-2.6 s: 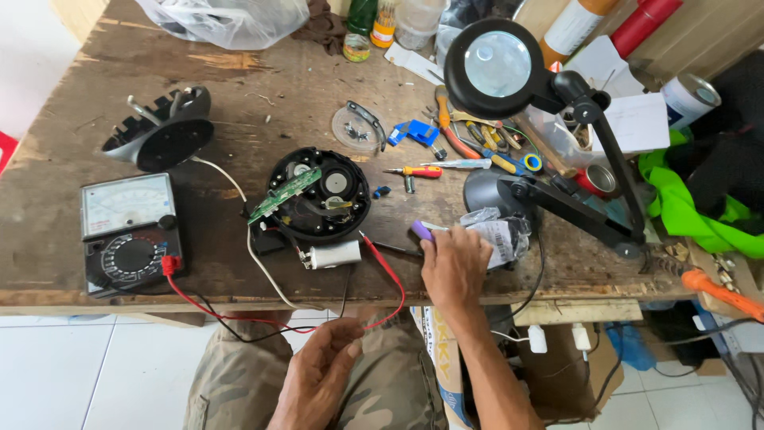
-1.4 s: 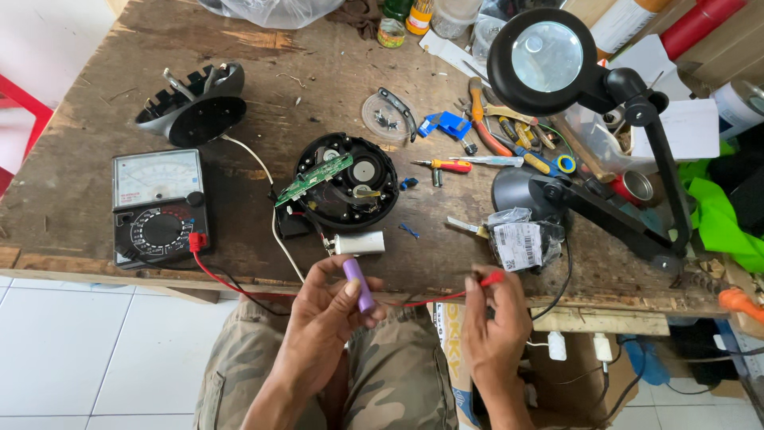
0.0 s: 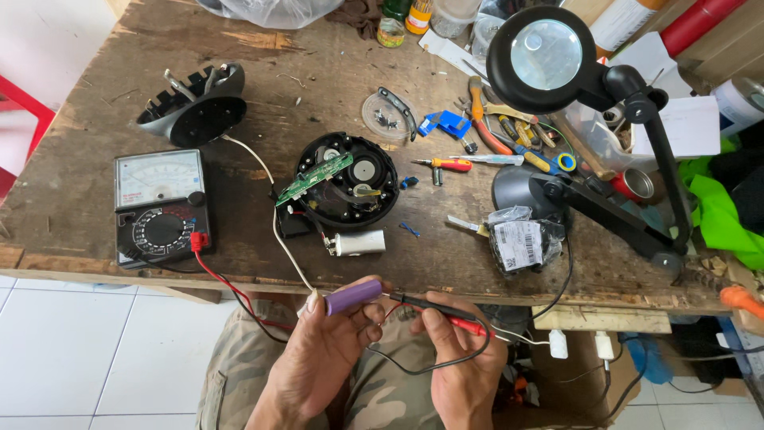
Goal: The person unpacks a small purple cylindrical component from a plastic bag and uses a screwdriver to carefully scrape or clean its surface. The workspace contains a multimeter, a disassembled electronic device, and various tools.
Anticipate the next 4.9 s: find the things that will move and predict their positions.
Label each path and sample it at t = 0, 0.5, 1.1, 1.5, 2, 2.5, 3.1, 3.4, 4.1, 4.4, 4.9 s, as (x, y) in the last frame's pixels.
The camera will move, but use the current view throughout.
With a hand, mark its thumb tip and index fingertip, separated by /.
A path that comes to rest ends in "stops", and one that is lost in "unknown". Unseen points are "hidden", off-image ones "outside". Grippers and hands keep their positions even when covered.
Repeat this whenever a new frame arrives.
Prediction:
purple cylindrical battery: (353, 296) (356, 293) (343, 268) (357, 254) (357, 255) (355, 259) (353, 259) (353, 257) (334, 257) (335, 258) (362, 266)
red multimeter probe: (463, 322) (452, 320) (459, 298) (385, 295) (375, 293) (368, 296) (366, 296) (365, 295) (398, 276) (438, 221) (439, 223)
black multimeter probe: (427, 306) (422, 303) (389, 282) (399, 266) (383, 267) (383, 271) (381, 271) (380, 271) (413, 229) (423, 216) (408, 238)
left hand: (317, 297)/(374, 279) (326, 297)/(373, 277) (323, 274)/(343, 248) (354, 269)/(352, 236) (366, 275)/(353, 239) (363, 275)/(350, 241) (361, 274)/(350, 241) (362, 274)/(351, 241) (322, 269)/(333, 243) (336, 281)/(334, 241) (363, 281)/(369, 259)
right hand: (430, 314)/(432, 299) (421, 315)/(425, 295) (446, 318)/(461, 292) (395, 315)/(392, 288) (390, 310)/(389, 292) (388, 311)/(384, 294) (385, 308)/(384, 290) (385, 309)/(383, 291) (399, 285)/(396, 277) (430, 227)/(453, 197) (366, 274)/(367, 255)

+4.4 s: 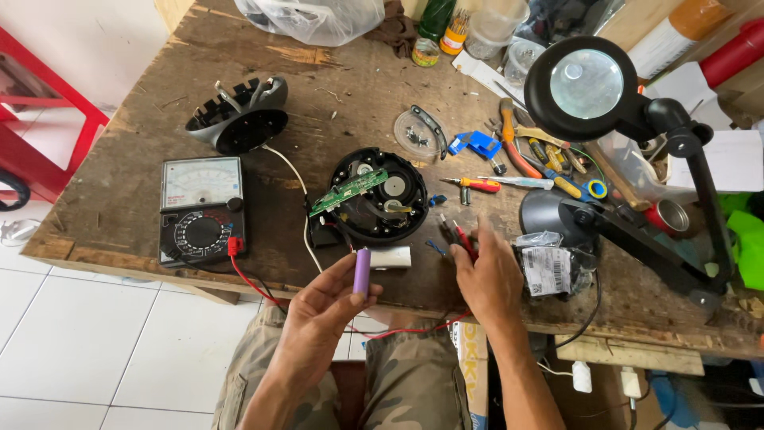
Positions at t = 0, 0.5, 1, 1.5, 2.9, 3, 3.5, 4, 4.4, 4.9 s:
purple cylindrical battery: (362, 272) (388, 282) (395, 249) (391, 239) (397, 233) (397, 233) (396, 238) (402, 242) stops
black multimeter probe: (449, 235) (437, 258) (452, 238) (440, 234) stops
yellow utility knife: (498, 247) (498, 247) (498, 247) (489, 231) (423, 268) (438, 256) (481, 297) (459, 315) (453, 323) (443, 327)
plastic bag with barcode label: (550, 268) (550, 268) (550, 268) (562, 268) (526, 238) stops
left hand: (363, 296)/(361, 254) (388, 296)/(395, 275) (387, 259)/(398, 245) (399, 248)/(399, 230) (399, 239)/(404, 223) (399, 239)/(404, 224) (397, 244)/(404, 227) (404, 248)/(410, 233) stops
right hand: (455, 246)/(480, 217) (393, 290)/(394, 272) (433, 264)/(439, 243) (496, 244)/(492, 237) (462, 237)/(455, 217) (468, 228)/(465, 216) (420, 252)/(421, 238) (411, 252)/(410, 245) stops

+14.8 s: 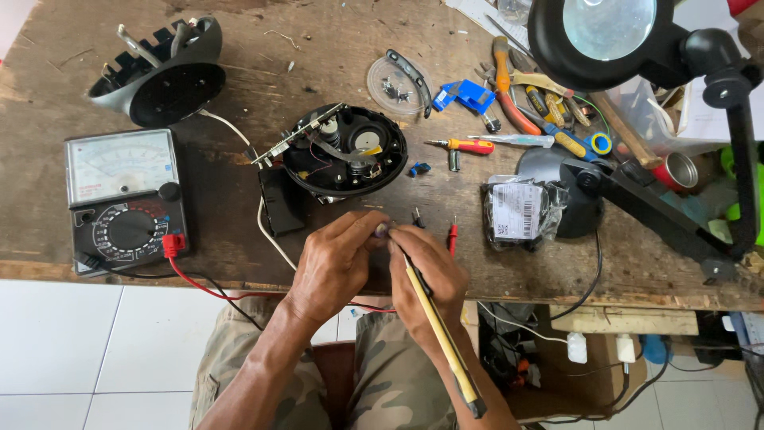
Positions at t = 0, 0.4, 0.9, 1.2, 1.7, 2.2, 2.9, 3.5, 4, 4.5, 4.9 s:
yellow utility knife: (441, 330) (425, 338) (426, 335) (435, 333) (432, 336) (430, 336) (427, 337) (429, 335) (471, 315) (461, 325) (496, 287)
left hand: (381, 232)/(390, 222) (378, 231)/(390, 221) (376, 234)/(387, 222) (379, 233)/(390, 222) (378, 232)/(389, 220) (378, 233)/(389, 220) (375, 232)/(391, 223) (375, 232)/(385, 221) (364, 237)/(376, 213) (377, 233)/(383, 220) (377, 233)/(381, 219)
right hand: (395, 241)/(388, 236) (386, 247)/(379, 240) (385, 248)/(380, 240) (391, 243)/(384, 238) (388, 247)/(381, 239) (389, 247)/(382, 239) (386, 245)/(383, 239) (383, 247)/(378, 237) (390, 250)/(382, 235) (379, 246)/(379, 237) (412, 239)/(406, 231)

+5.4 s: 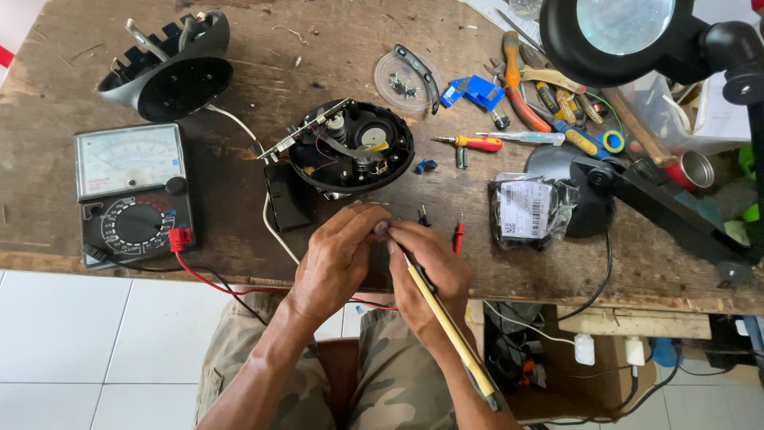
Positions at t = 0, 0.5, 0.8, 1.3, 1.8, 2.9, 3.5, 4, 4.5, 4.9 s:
yellow utility knife: (446, 324) (431, 338) (423, 340) (433, 331) (434, 329) (441, 326) (435, 329) (430, 332) (444, 326) (422, 336)
left hand: (381, 227)/(392, 217) (373, 226)/(396, 219) (367, 222)/(389, 213) (374, 228)/(393, 216) (369, 225)/(390, 212) (366, 224)/(391, 214) (379, 225)/(391, 213) (370, 225)/(389, 213) stops
right hand: (395, 240)/(388, 231) (393, 244)/(385, 238) (381, 248)/(375, 244) (389, 238)/(386, 229) (390, 238)/(386, 227) (393, 237)/(386, 230) (392, 236)/(387, 227) (387, 238)/(384, 229) stops

